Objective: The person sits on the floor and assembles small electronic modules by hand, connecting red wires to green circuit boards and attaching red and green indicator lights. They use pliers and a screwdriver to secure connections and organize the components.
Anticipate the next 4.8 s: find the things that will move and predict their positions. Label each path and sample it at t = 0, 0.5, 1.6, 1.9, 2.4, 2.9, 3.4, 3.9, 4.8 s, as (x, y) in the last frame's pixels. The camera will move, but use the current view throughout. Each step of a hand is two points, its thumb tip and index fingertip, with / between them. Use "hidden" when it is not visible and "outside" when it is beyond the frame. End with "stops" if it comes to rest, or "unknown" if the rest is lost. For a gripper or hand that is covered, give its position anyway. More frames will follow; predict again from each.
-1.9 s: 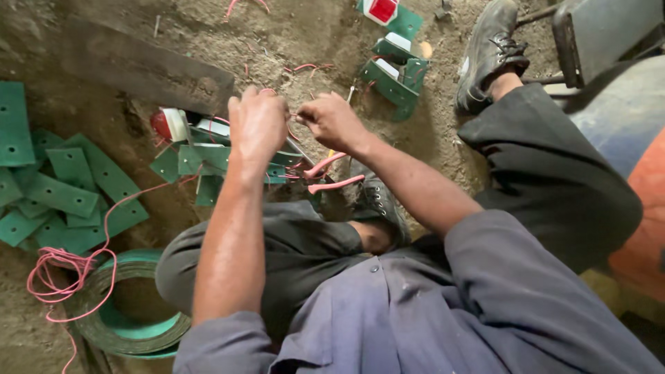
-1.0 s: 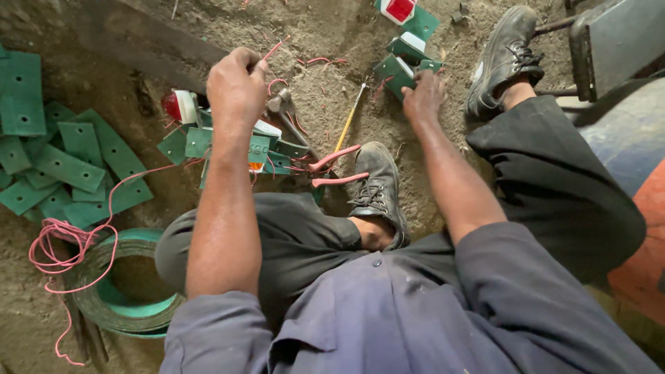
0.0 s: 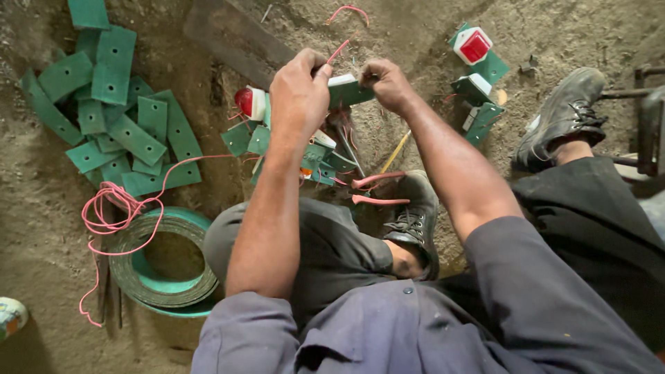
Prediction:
short red wire: (338, 52) (327, 50) (366, 124) hidden hidden hidden hidden hidden hidden
left hand: (327, 66)/(321, 63) (317, 63)/(313, 61) (370, 144)/(357, 135) (367, 139)/(352, 138) (349, 146)/(341, 140) (345, 136)/(337, 132) (347, 133)/(338, 129) (352, 136)/(343, 131) (356, 139)/(358, 138)
right hand: (357, 80)/(355, 79) (364, 89)/(365, 80) (352, 140)/(351, 135) (356, 136)/(351, 143) (350, 136)/(344, 137) (345, 140)/(340, 141) (347, 136)/(343, 140) (351, 134)/(346, 142) (344, 136)/(338, 142)

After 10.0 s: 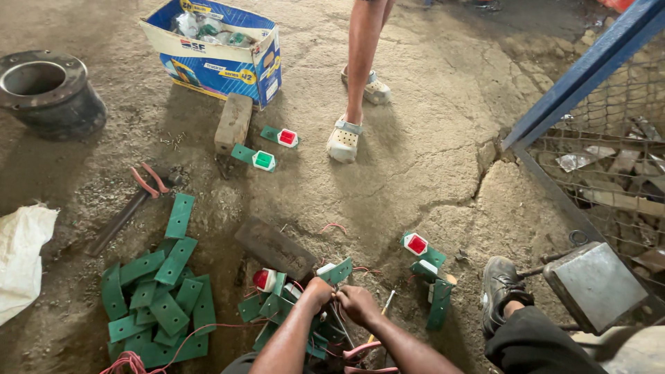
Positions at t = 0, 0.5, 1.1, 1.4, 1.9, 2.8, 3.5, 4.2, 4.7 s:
left hand: (339, 287)/(342, 290) (340, 289)/(345, 291) (337, 287)/(345, 291) (337, 290)/(343, 293) (336, 286)/(344, 291) (336, 285)/(341, 290) (341, 290)/(338, 292) (347, 310)/(341, 301) (350, 273)/(338, 270)
right hand: (335, 292)/(338, 298) (335, 302)/(339, 297) (331, 294)/(330, 301) (334, 300)/(334, 301) (333, 290)/(332, 298) (331, 297)/(327, 299) (332, 280)/(330, 288) (333, 278)/(323, 284) (335, 288)/(333, 293)

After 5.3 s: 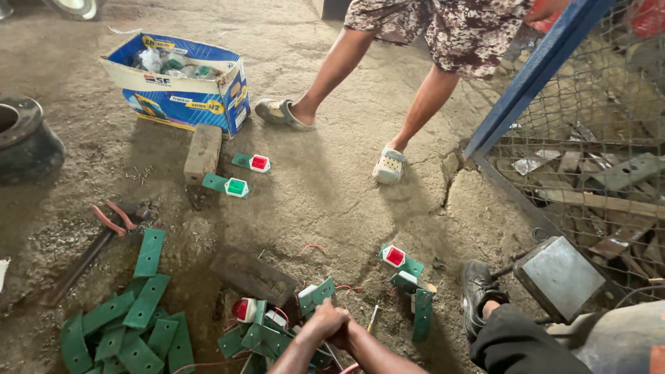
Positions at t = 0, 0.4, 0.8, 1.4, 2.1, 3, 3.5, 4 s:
black tape roll with orange core: hidden (332, 308) (330, 296) (335, 276) hidden hidden hidden (332, 310)
left hand: (349, 310)/(330, 302) (344, 295)/(331, 301) (339, 304)/(341, 283) (346, 291)/(333, 264) (333, 334)/(321, 328) (328, 329)/(316, 327) (331, 322)/(320, 325) (334, 317)/(330, 312)
right hand: (323, 296)/(310, 299) (323, 294)/(317, 303) (325, 312)/(320, 305) (329, 321)/(326, 316) (326, 316)/(323, 316) (331, 321)/(332, 308) (339, 307)/(335, 311) (335, 305)/(330, 306)

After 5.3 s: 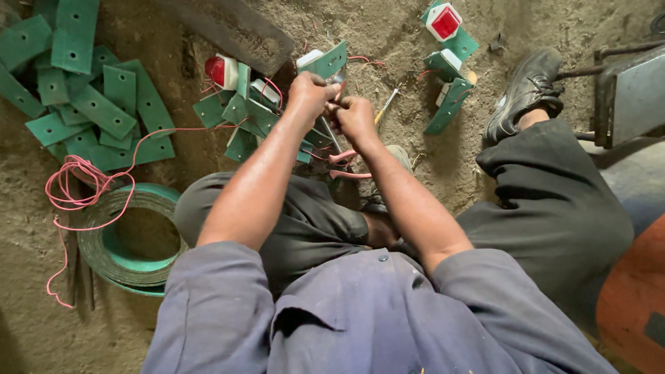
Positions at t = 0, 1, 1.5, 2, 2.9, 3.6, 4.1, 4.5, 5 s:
black tape roll with orange core: (337, 88) (335, 90) (335, 89) (327, 102) (324, 89) (328, 89) (326, 98) hidden hidden
left hand: (338, 83)/(325, 81) (337, 68)/(340, 83) (331, 92)/(341, 90) (332, 90)/(332, 102) (330, 95)/(331, 89) (329, 78)/(331, 71) (333, 69)/(334, 84) (332, 75)/(330, 93) (327, 100)/(325, 100)
right hand: (332, 105)/(326, 109) (339, 100)/(343, 99) (333, 91)/(331, 101) (337, 91)/(340, 90) (331, 86)/(330, 96) (332, 96)/(331, 92) (331, 92)/(335, 91) (319, 96)/(316, 101) (324, 97)/(326, 89)

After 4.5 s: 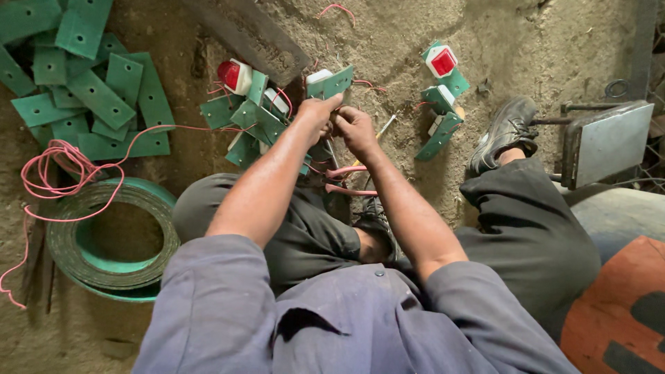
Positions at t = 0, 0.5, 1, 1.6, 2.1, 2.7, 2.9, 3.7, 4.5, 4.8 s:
black tape roll with orange core: hidden hidden hidden hidden hidden hidden hidden hidden (251, 20) outside
left hand: (343, 91)/(339, 108) (334, 115)/(330, 114) (335, 115)/(329, 118) (338, 120)/(322, 116) (329, 119)/(322, 114) (333, 121)/(326, 117) (337, 119)/(327, 120) (352, 103)/(346, 102) outside outside
right hand: (330, 109)/(326, 113) (333, 110)/(335, 103) (331, 100)/(333, 106) (327, 108)/(325, 110) (322, 100)/(323, 103) (323, 99)/(323, 105) (325, 95)/(327, 104) (327, 89)/(324, 91) (336, 97)/(345, 87) (345, 82)/(336, 60)

